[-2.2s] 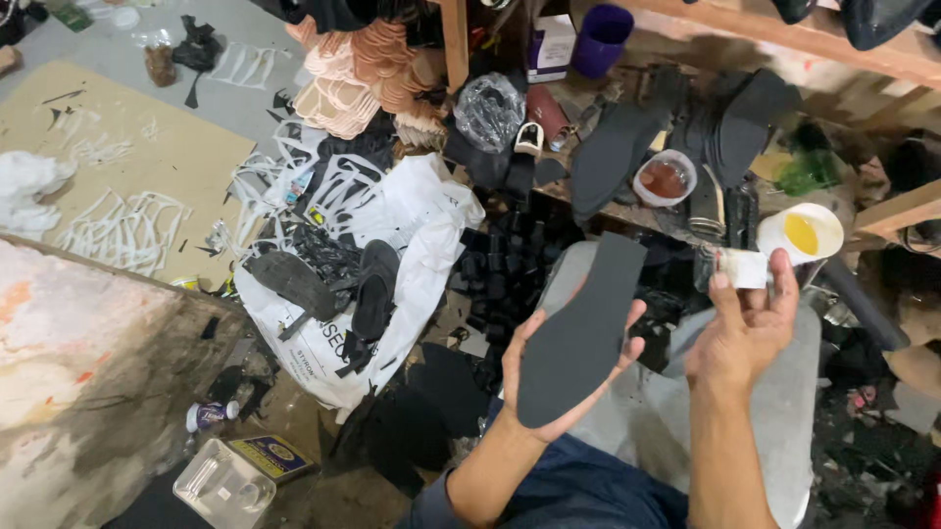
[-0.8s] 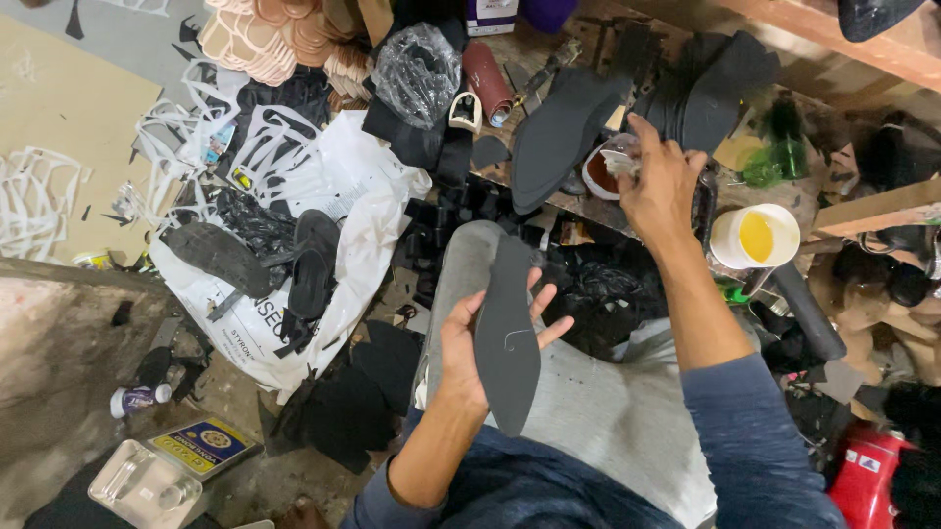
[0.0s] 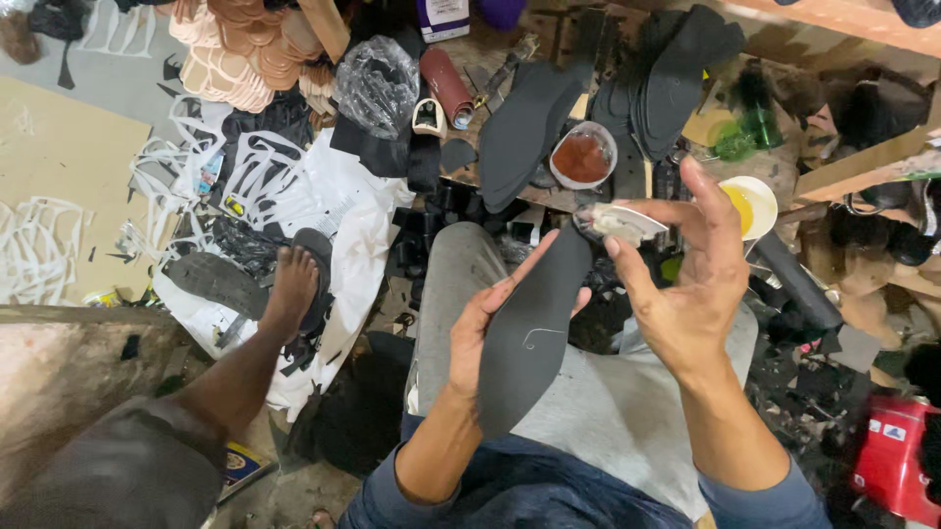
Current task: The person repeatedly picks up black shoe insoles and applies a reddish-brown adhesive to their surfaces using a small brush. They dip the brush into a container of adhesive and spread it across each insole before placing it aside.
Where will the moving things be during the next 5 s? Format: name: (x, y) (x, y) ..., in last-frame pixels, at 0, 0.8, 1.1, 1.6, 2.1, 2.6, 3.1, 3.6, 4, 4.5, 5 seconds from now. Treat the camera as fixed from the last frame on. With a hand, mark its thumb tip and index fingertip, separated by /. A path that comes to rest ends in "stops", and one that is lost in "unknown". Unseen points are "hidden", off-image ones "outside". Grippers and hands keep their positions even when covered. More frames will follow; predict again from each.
small white glue brush: (617, 223) (575, 303) (590, 285) (610, 162) (549, 268) (503, 363) (512, 367) (526, 346) (659, 222) (631, 133) (587, 148)
black insole: (532, 326) (553, 322) (542, 333) (490, 314) (528, 311) (530, 287) (511, 281) (494, 259) (467, 265) (428, 291) (478, 325)
left hand: (501, 283)/(555, 238) (486, 264)/(572, 240) (506, 289)/(563, 252) (467, 288)/(503, 243) (508, 269)/(541, 234) (503, 259)/(541, 239) (490, 242)/(518, 229) (470, 232)/(496, 210) (424, 231)/(472, 200) (393, 285)/(418, 216) (440, 304)/(468, 252)
right hand: (614, 240)/(693, 172) (578, 311)/(652, 259) (586, 300)/(677, 241) (603, 187)/(672, 113) (542, 291)/(621, 220) (518, 361)/(560, 305) (527, 382)/(521, 362) (534, 369)/(541, 349) (642, 257)/(736, 202) (623, 156)/(696, 87) (594, 160)/(612, 85)

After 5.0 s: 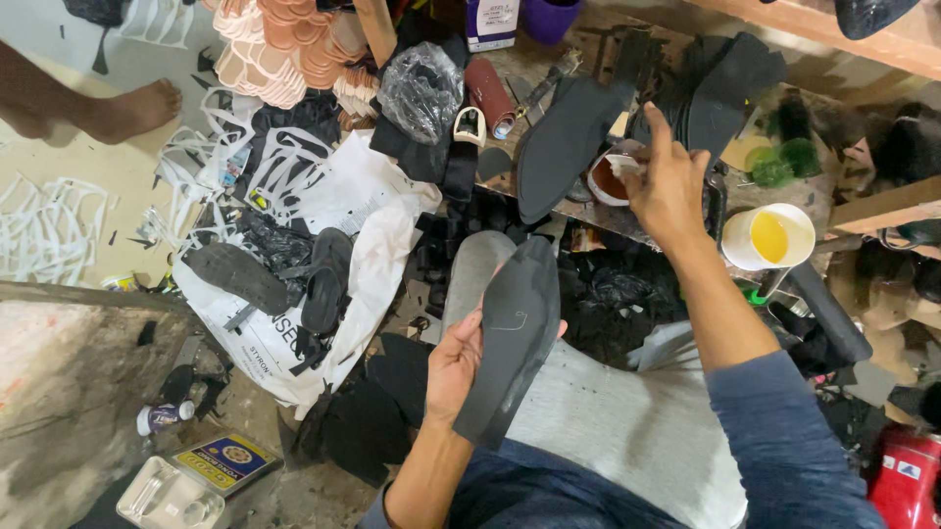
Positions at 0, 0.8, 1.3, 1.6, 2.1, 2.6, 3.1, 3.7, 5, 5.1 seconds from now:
small white glue brush: (622, 168) (626, 266) (599, 298) (605, 300) (559, 383) (584, 327) (551, 395) (572, 391) (616, 295) (570, 355)
black insole: (512, 338) (567, 334) (576, 336) (576, 334) (569, 304) (574, 305) (558, 283) (538, 271) (556, 324) (556, 316)
left hand: (476, 314)/(505, 265) (540, 302)/(575, 255) (507, 282)/(588, 258) (495, 276)/(590, 255) (471, 262)/(575, 230) (482, 256)/(582, 237) (493, 250)/(559, 224) (508, 269)/(524, 203) (500, 283)/(561, 251) (492, 282)/(559, 250)
right hand: (627, 180)/(652, 108) (625, 272)/(737, 209) (602, 310)/(699, 257) (597, 322)/(689, 269) (571, 372)/(634, 335) (578, 350)/(645, 303) (560, 386)/(620, 353) (569, 404)/(629, 381) (601, 324)/(672, 265) (588, 347)/(644, 292)

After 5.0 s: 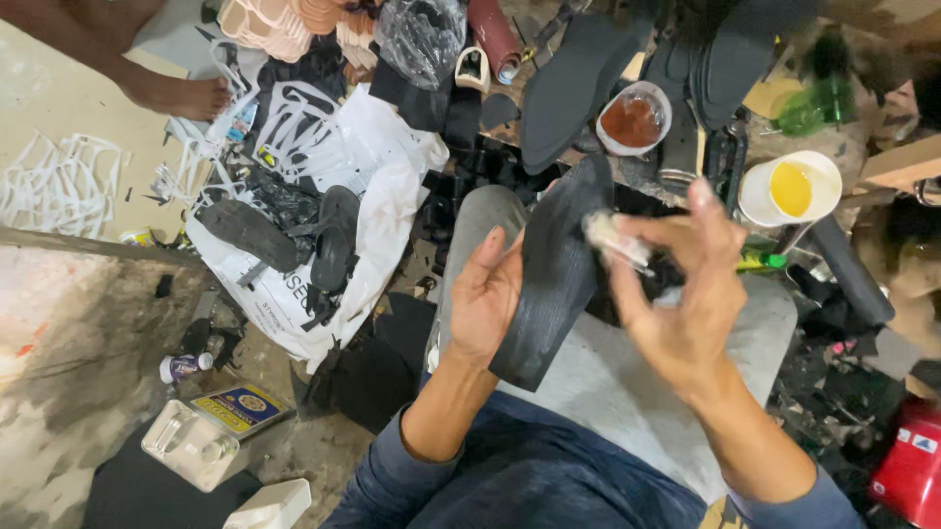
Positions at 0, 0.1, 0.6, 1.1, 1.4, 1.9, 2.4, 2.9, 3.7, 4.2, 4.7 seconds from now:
small white glue brush: (616, 240) (564, 302) (577, 276) (566, 285) (583, 257) (682, 182) (685, 235) (701, 246) (650, 115) (647, 115) (600, 220)
black insole: (553, 272) (552, 264) (557, 257) (554, 260) (559, 280) (482, 232) outside (433, 46) stops
black insole: hidden hidden hidden hidden hidden (572, 74) (572, 74) (589, 61) (501, 262) (504, 256) (571, 238)
left hand: (495, 228)/(562, 197) (486, 227)/(560, 195) (478, 197)/(578, 185) (478, 201)/(579, 192) (484, 210)/(587, 192) (443, 197)/(495, 187) (445, 43)/(440, 19) (585, 110)/(572, 65) (485, 248)/(520, 220) (483, 224)/(532, 194) (555, 215)/(581, 168)
right hand: (601, 273)/(677, 202) (586, 297)/(643, 231) (572, 302)/(650, 237) (571, 302)/(634, 223) (582, 268)/(672, 200) (665, 206)/(788, 142) (668, 255)/(772, 199) (684, 262)/(787, 216) (651, 131)/(693, 41) (649, 134)/(697, 41) (585, 252)/(683, 170)

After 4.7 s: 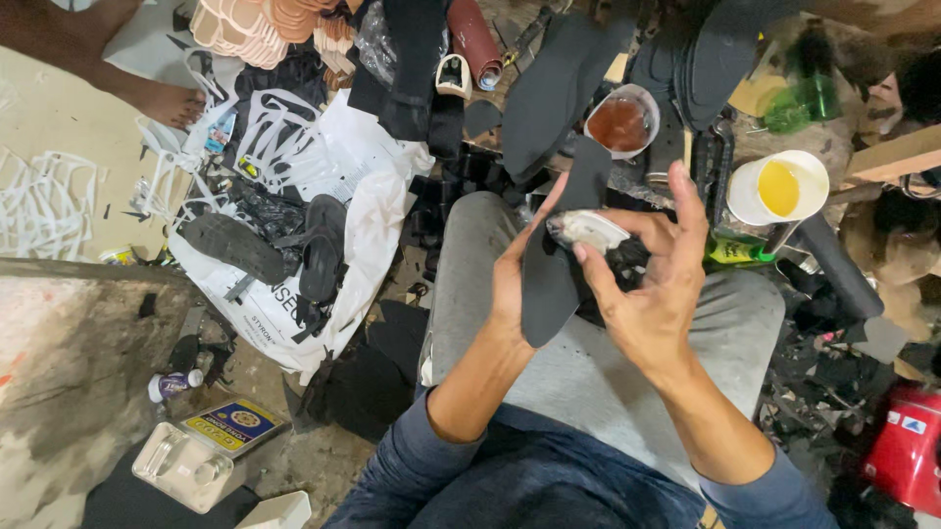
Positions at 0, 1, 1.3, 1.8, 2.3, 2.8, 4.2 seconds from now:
small white glue brush: (587, 229) (574, 296) (576, 305) (684, 139) (626, 116) (599, 194) (547, 301)
black insole: (559, 250) (538, 240) (531, 236) (531, 275) (478, 236) (541, 261) (542, 259)
left hand: (542, 224)/(566, 175) (506, 201)/(553, 160) (498, 200)/(542, 156) (485, 217)/(533, 185) (433, 244)/(469, 173) (512, 260)/(543, 196) (455, 215)/(554, 199)
right hand: (573, 261)/(668, 178) (558, 322)/(646, 276) (566, 323)/(664, 274) (655, 176)/(765, 105) (634, 130)/(671, 38) (592, 218)/(697, 137) (552, 312)/(607, 256)

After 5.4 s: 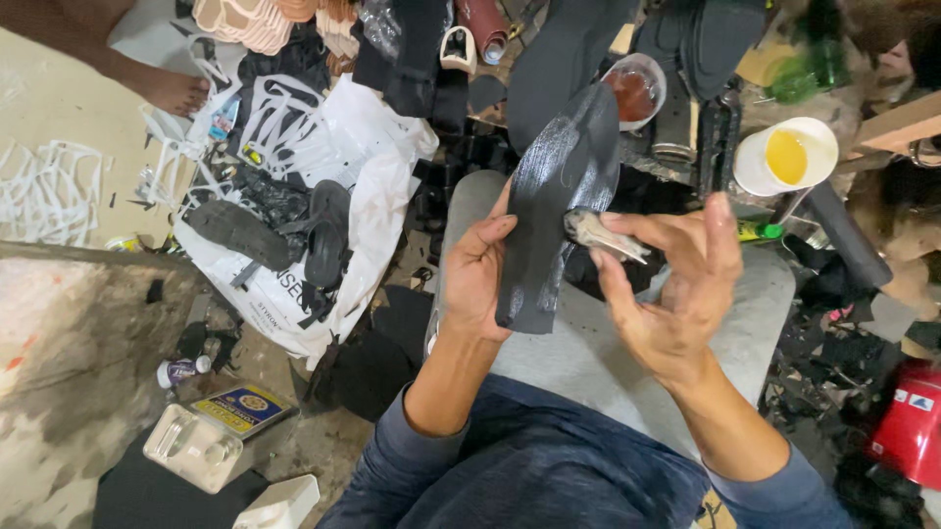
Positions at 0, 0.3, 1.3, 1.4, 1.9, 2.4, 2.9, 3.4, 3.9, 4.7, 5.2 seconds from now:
small white glue brush: (604, 235) (566, 342) (576, 216) (539, 273) (519, 335) (595, 280) (634, 286) (668, 281) (671, 298) (667, 275) (678, 183)
black insole: (556, 206) (522, 193) (546, 221) (536, 212) (502, 177) (436, 152) (390, 14) (382, 13) stops
black insole: hidden hidden hidden hidden hidden hidden (566, 46) (566, 46) (566, 46) (569, 37) (500, 202)
reddish-brown sandpaper-wrapped can: (482, 25) (482, 25) (482, 25) (482, 25) (482, 25) (482, 25) (482, 25) (482, 25) outside outside outside
left hand: (503, 221)/(533, 166) (475, 205)/(496, 152) (506, 226)/(535, 176) (499, 223)/(528, 172) (467, 192)/(486, 137) (402, 146)/(428, 115) outside (532, 69)/(515, 15) outside (537, 83)/(514, 37) (459, 190)/(478, 184)
right hand: (596, 266)/(701, 228) (560, 342)/(665, 322) (575, 235)/(648, 170) (557, 263)/(608, 202) (533, 335)/(586, 300) (589, 303)/(685, 241) (622, 304)/(714, 255) (651, 299)/(753, 256) (656, 315)/(750, 281) (655, 293)/(744, 258) (665, 199)/(755, 142)

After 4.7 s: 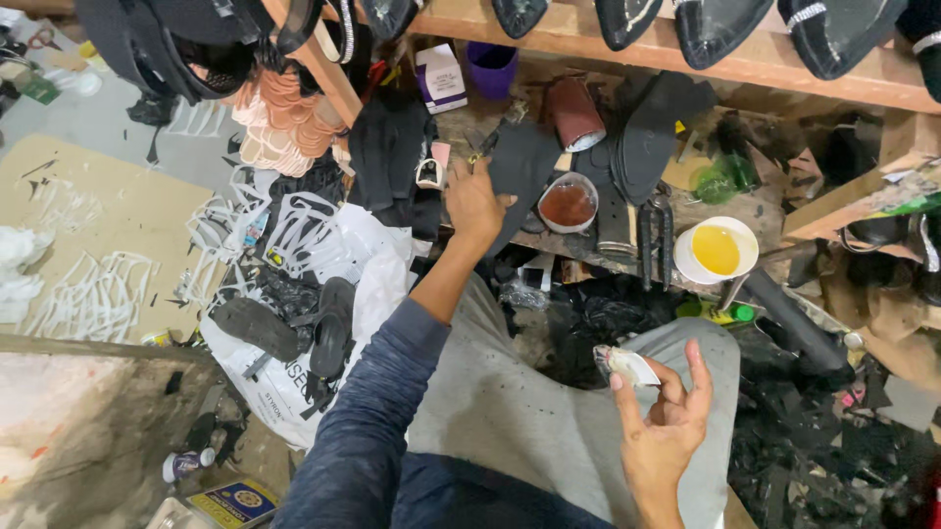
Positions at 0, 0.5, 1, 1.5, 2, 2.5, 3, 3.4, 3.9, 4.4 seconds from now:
small white glue brush: (626, 364) (625, 280) (585, 200) (589, 198) (535, 314) (604, 195) (590, 249) (520, 319) (487, 392) (511, 368)
black insole: (518, 169) (434, 310) (391, 367) (440, 332) (489, 322) (447, 350) (453, 319) (476, 329) (470, 320) (454, 313)
left hand: (509, 198)/(487, 164) (429, 293)/(447, 287) (396, 346)/(429, 336) (452, 310)/(478, 275) (496, 297)/(524, 264) (457, 337)/(466, 306) (450, 301)/(469, 260) (485, 304)/(507, 262) (483, 292)/(505, 255) (451, 281)/(486, 246)
right hand: (616, 381)/(694, 347) (616, 294)/(683, 245) (591, 215)/(600, 150) (588, 216)/(628, 150) (534, 329)/(606, 253) (602, 211)/(651, 150) (573, 275)/(653, 208) (521, 338)/(577, 268) (504, 398)/(525, 334) (516, 381)/(559, 332)

